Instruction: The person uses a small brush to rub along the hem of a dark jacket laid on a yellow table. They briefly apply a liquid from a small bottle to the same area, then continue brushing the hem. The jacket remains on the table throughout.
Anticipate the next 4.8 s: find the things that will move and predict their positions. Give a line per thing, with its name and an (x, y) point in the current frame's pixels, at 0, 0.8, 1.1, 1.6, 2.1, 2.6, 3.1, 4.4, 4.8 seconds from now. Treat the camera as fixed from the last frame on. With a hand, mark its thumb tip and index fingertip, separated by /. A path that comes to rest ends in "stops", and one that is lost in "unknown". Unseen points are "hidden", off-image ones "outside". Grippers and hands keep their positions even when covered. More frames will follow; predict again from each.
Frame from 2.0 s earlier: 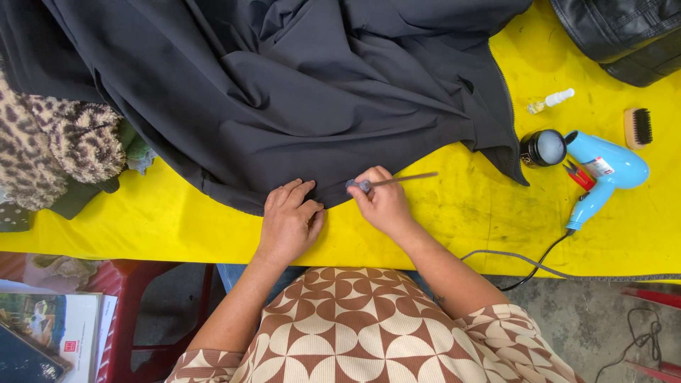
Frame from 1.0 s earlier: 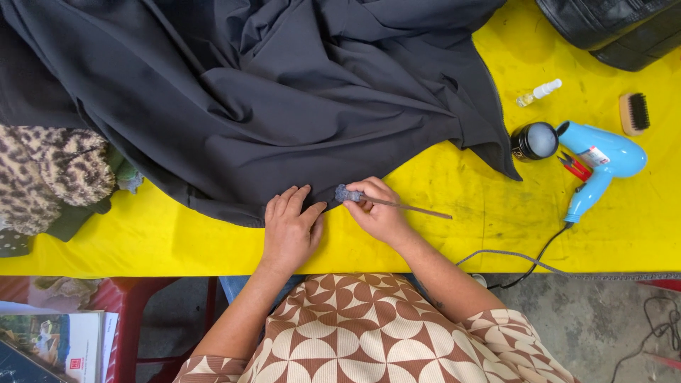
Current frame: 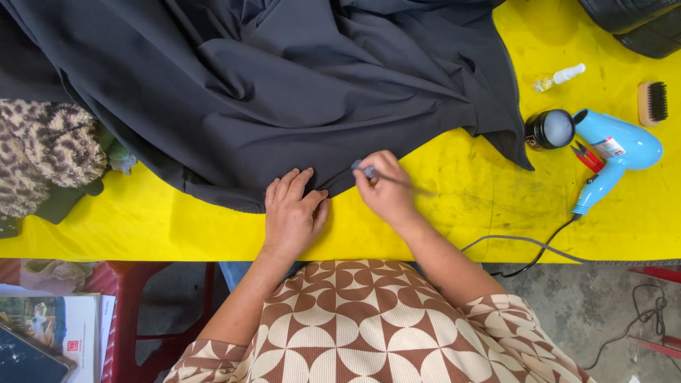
thin wooden stick brush with blue-grey cloth tip: (385, 178) (352, 198) (387, 178) (394, 167) (393, 170) (391, 169) (386, 171) (394, 174) (414, 153)
right hand: (359, 171)/(363, 168) (331, 193)/(334, 189) (358, 174)/(361, 172) (366, 168)/(369, 165) (363, 170)/(367, 168) (365, 171)/(369, 163) (364, 171)/(368, 167) (357, 177)/(361, 172) (382, 162)/(386, 159)

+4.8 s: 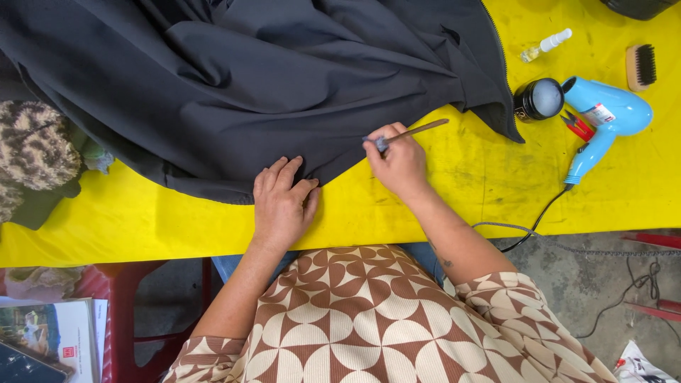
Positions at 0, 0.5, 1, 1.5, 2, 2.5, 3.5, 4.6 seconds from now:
thin wooden stick brush with blue-grey cloth tip: (400, 135) (392, 133) (392, 133) (392, 145) (379, 172) (366, 187) (382, 153) (347, 165)
left hand: (315, 189)/(315, 184) (314, 188)/(314, 184) (316, 187)/(317, 183) (317, 191)/(315, 185) (313, 195)/(308, 190) (309, 195)/(305, 190) (326, 192)/(324, 181) (331, 193)/(327, 171)
right hand: (368, 147)/(372, 143) (361, 143)/(367, 138) (366, 142)/(372, 137) (362, 156)/(364, 148) (339, 164)/(340, 159) (326, 175)/(326, 170) (339, 171)/(344, 150) (339, 165)/(342, 162)

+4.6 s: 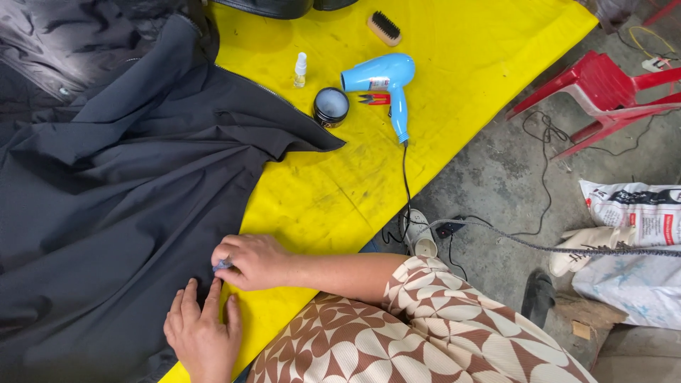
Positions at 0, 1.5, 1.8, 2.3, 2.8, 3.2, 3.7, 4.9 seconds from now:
thin wooden stick brush with blue-grey cloth tip: (223, 265) (250, 56) (210, 48) (188, 249) (219, 277) (231, 265) (222, 288) (233, 256)
left hand: (230, 296)/(215, 280) (235, 305)/(220, 292) (232, 308)/(219, 295) (229, 305)/(216, 293) (229, 306)/(215, 300) (231, 307)/(216, 300) (228, 298)/(217, 296) (229, 315)/(215, 305)
right hand: (215, 272)/(219, 265) (223, 42)/(235, 74) (170, 9)/(186, 55) (200, 293)/(210, 281) (212, 298)/(219, 284) (218, 287)/(222, 274) (208, 305)/(213, 291) (218, 278)/(226, 266)

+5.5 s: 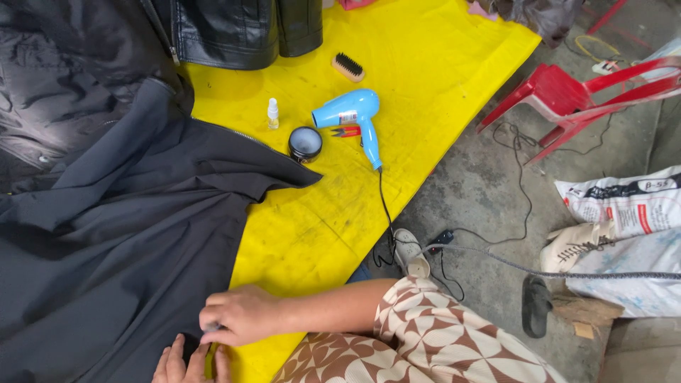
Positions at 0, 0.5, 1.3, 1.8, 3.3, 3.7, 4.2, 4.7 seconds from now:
thin wooden stick brush with blue-grey cloth tip: (212, 326) (215, 312) (221, 298) (215, 320) (211, 294) (222, 276) (233, 269) (233, 267)
left hand: (218, 344)/(206, 343) (220, 338)/(209, 336) (221, 345)/(208, 338) (221, 347)/(208, 339) (85, 335)/(47, 296) (175, 345)/(167, 328) (233, 351)/(215, 334) (230, 351)/(213, 334)
right hand: (202, 334)/(210, 320) (202, 329)/(208, 316) (205, 311)/(214, 301) (209, 323)/(204, 317) (202, 312)/(210, 299) (208, 298)/(212, 286) (219, 282)/(227, 273) (219, 282)/(225, 274)

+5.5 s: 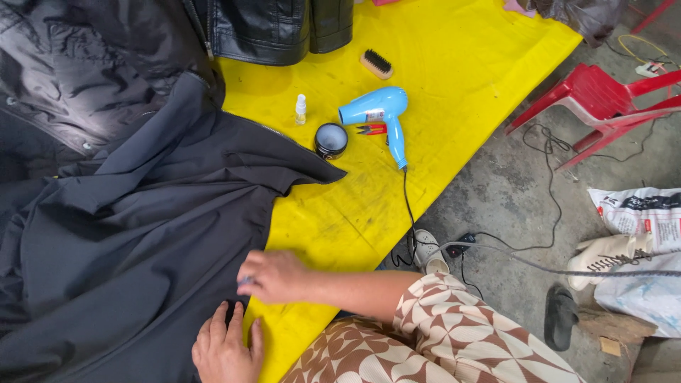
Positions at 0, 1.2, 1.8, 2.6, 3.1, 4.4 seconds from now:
thin wooden stick brush with blue-grey cloth tip: (247, 280) (262, 241) (276, 264) (256, 269) (254, 271) (238, 249)
right hand: (238, 286)/(243, 277) (248, 254)/(256, 250) (247, 278)/(244, 265) (249, 275)/(245, 267) (250, 273)/(245, 269) (234, 283)/(251, 272)

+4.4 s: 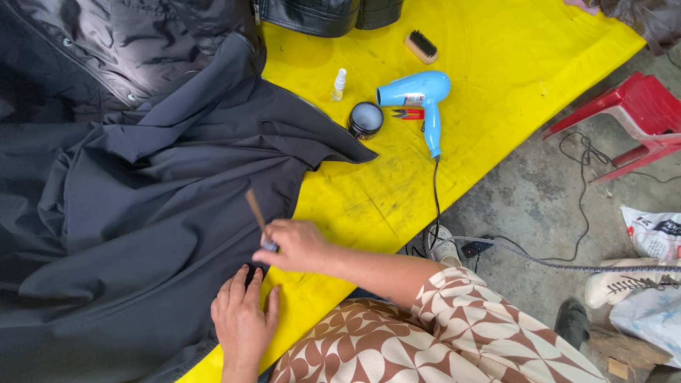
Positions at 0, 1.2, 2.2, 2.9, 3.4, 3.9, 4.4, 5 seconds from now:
thin wooden stick brush with blue-grey cloth tip: (261, 221) (260, 234) (325, 178) (314, 231) (287, 239) (278, 199) (275, 210) (289, 198)
left hand: (274, 288)/(258, 270) (273, 288)/(258, 271) (265, 294)/(251, 276) (260, 299)/(247, 287) (255, 297)/(243, 283) (256, 298)/(242, 283) (250, 303)/(240, 286) (251, 303)/(240, 286)
right hand: (254, 255)/(271, 246) (258, 253)/(272, 243) (282, 203)/(285, 193) (270, 243)/(271, 234) (254, 264)/(245, 253) (257, 240)/(268, 233) (252, 251)/(262, 243) (265, 232)/(273, 225)

